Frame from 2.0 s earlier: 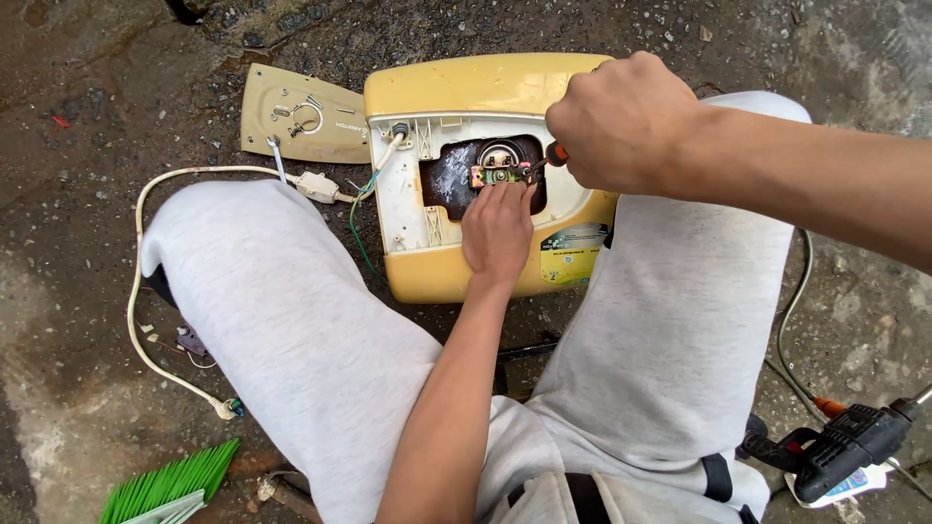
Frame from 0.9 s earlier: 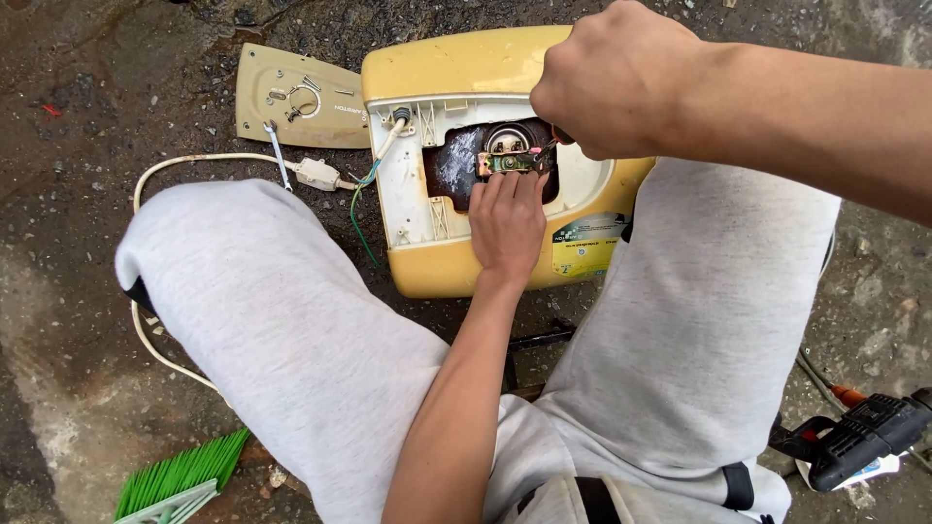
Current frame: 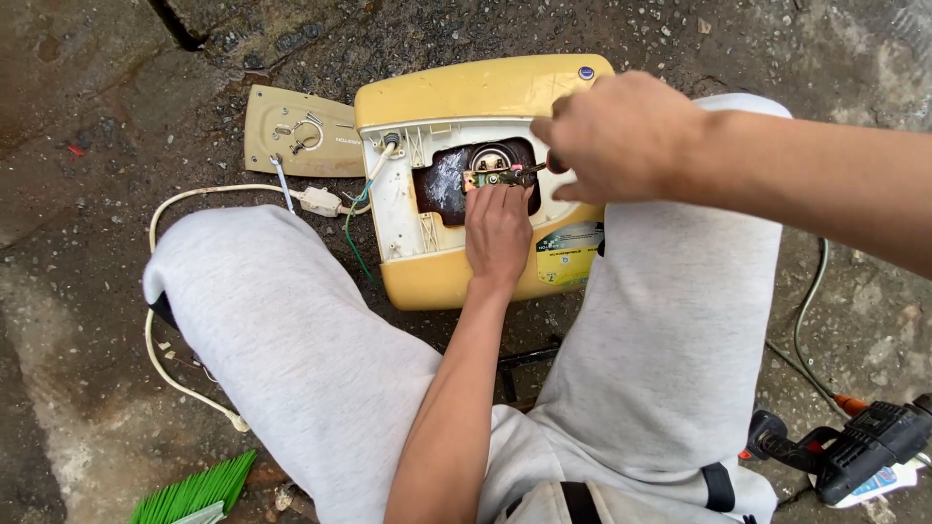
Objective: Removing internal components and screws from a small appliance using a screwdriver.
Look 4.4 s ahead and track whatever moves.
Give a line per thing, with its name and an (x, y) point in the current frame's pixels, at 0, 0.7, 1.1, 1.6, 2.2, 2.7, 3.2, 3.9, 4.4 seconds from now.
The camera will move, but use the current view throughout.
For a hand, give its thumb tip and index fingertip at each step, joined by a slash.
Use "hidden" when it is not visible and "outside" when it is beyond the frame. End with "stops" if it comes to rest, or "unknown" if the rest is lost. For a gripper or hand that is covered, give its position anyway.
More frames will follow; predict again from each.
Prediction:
screwdriver with orange and black handle: (555, 162) (537, 140) (561, 127) (533, 157) (577, 145) (531, 169) (538, 158) (547, 144) (521, 175)
right hand: (570, 191)/(564, 135) (564, 111)/(572, 113) (562, 134)/(602, 134) (573, 138)/(582, 136) (604, 167)/(590, 102) (576, 160)/(574, 154) (529, 145)/(537, 111) (552, 143)/(565, 133) (562, 159)/(567, 152)

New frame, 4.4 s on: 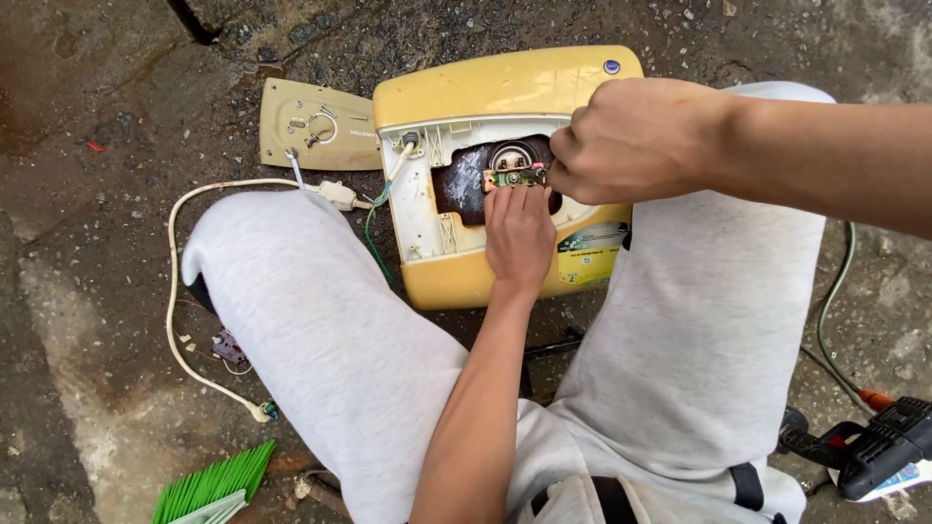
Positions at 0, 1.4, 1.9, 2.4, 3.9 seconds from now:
screwdriver with orange and black handle: (546, 173) hidden (566, 155) (589, 158) (558, 126)
left hand: (546, 189)/(542, 197) (545, 194)/(537, 219) (545, 194)/(542, 201) (542, 197)/(542, 202) (539, 194)/(526, 185)
right hand: (589, 156)/(593, 149) (575, 173)/(578, 198) (594, 144)/(587, 147) (599, 165)/(612, 140) (602, 121)/(600, 102)

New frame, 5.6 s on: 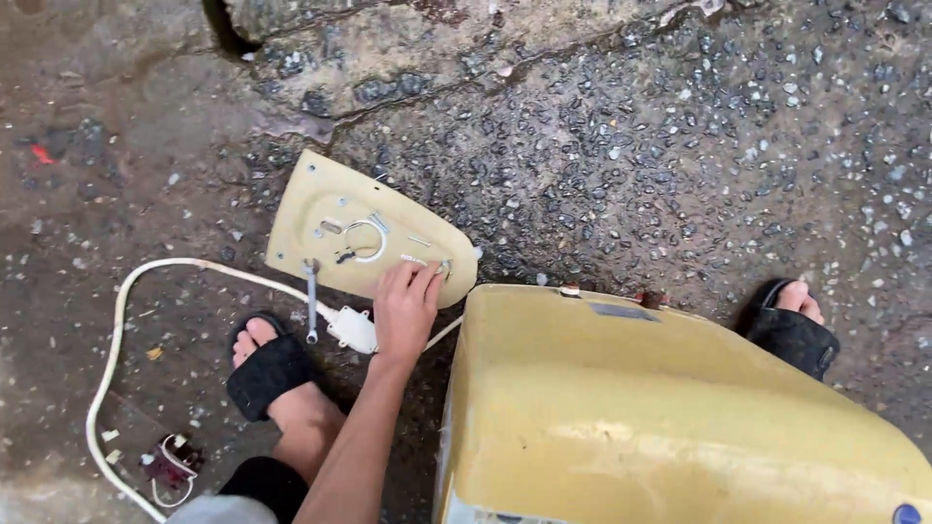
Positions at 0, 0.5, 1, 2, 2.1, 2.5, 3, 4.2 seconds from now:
small metal screw: (444, 269) (427, 268) (260, 261) outside outside outside outside outside
left hand: (442, 273)/(437, 265) (419, 253)/(415, 255) (208, 260)/(242, 245) outside outside outside outside outside

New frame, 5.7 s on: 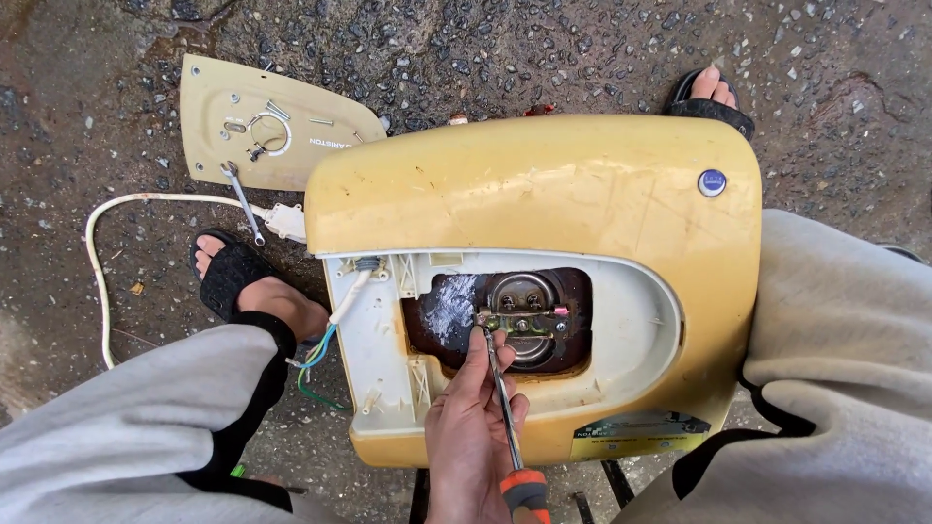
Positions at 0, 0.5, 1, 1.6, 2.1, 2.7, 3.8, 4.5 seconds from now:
screwdriver with orange and black handle: hidden hidden (589, 429) (582, 354) (528, 406) (612, 368) (560, 346) (563, 333)
small metal screw: (485, 320) (491, 325) (513, 314) hidden hidden hidden hidden hidden
left hand: (472, 345)/(497, 336) (481, 353)/(506, 343) (479, 388)/(524, 380) outside/(517, 400) (551, 412)/(587, 285) (594, 389)/(593, 381) (589, 346)/(583, 305) (574, 335)/(551, 316)

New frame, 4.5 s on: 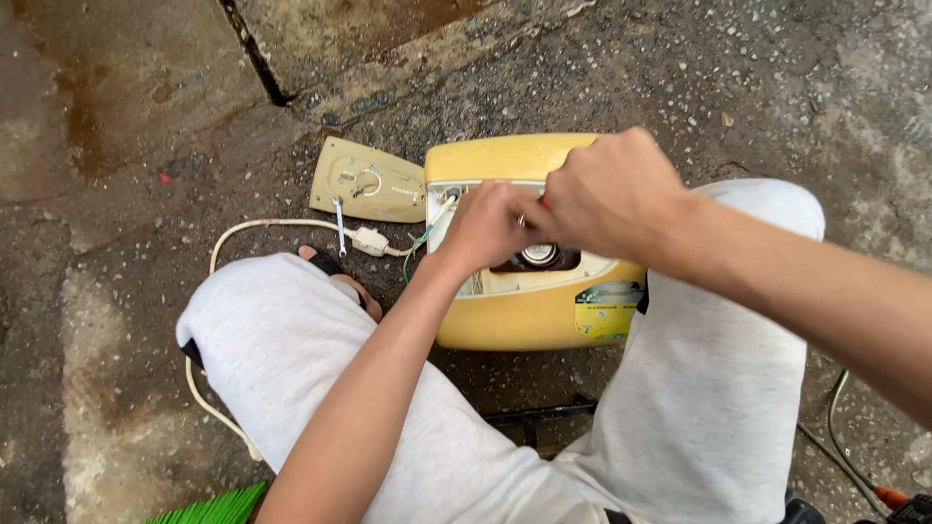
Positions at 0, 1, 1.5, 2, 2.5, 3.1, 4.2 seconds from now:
screwdriver with orange and black handle: (533, 211) (534, 209) (534, 208) (518, 218) (523, 207) (530, 192) (527, 206)
left hand: (539, 233)/(529, 230) (527, 229)/(516, 238) (547, 237)/(537, 207) (523, 233)/(544, 229) (504, 229)/(523, 209) (529, 225)/(539, 219) (533, 230)/(531, 222)
right hand: (522, 209)/(586, 208) (509, 207)/(555, 196) (539, 210)/(565, 180) (549, 216)/(538, 213) (530, 198)/(519, 196) (569, 189)/(541, 183) (556, 195)/(547, 187)

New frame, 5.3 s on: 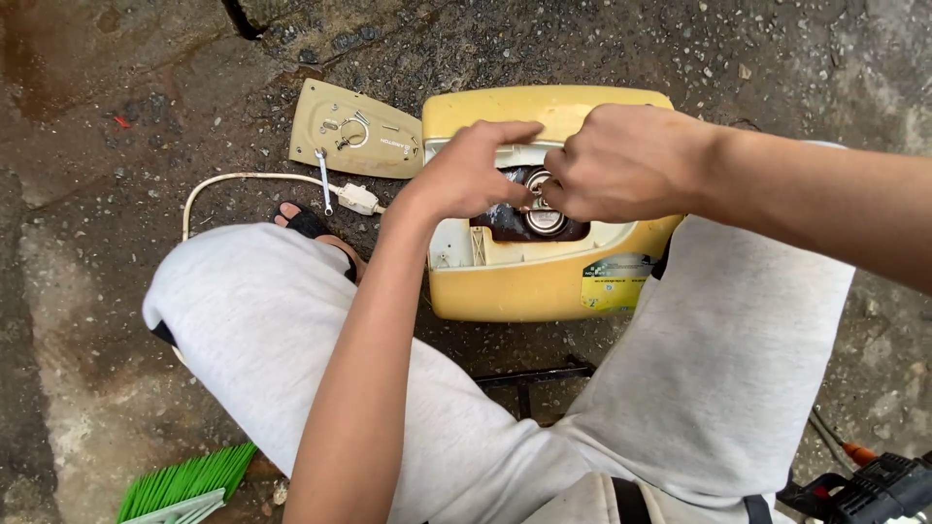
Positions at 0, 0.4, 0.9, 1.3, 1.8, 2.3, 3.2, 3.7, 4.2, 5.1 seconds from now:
screwdriver with orange and black handle: (543, 199) (536, 183) (530, 182) (543, 179) (568, 174) (560, 168) (535, 170) (529, 186) (541, 175) (663, 82)
small metal screw: hidden hidden hidden hidden (506, 182) (507, 190) hidden hidden hidden (530, 202)
left hand: (525, 199)/(538, 128) (416, 65)/(405, 61) (416, 67)/(393, 66) (426, 90)/(394, 82) (432, 105)/(396, 110) (443, 116)/(404, 116) (433, 132)/(401, 127) (397, 139)/(402, 121) (422, 138)/(383, 137) (484, 178)/(470, 164)
right hand: (576, 176)/(570, 180) (570, 178)/(563, 171) (565, 176)/(580, 171) (589, 156)/(580, 157) (599, 178)/(581, 154) (585, 173)/(586, 130) (551, 175)/(556, 171) (580, 177)/(576, 170) (579, 170)/(587, 167) (688, 107)/(700, 72)

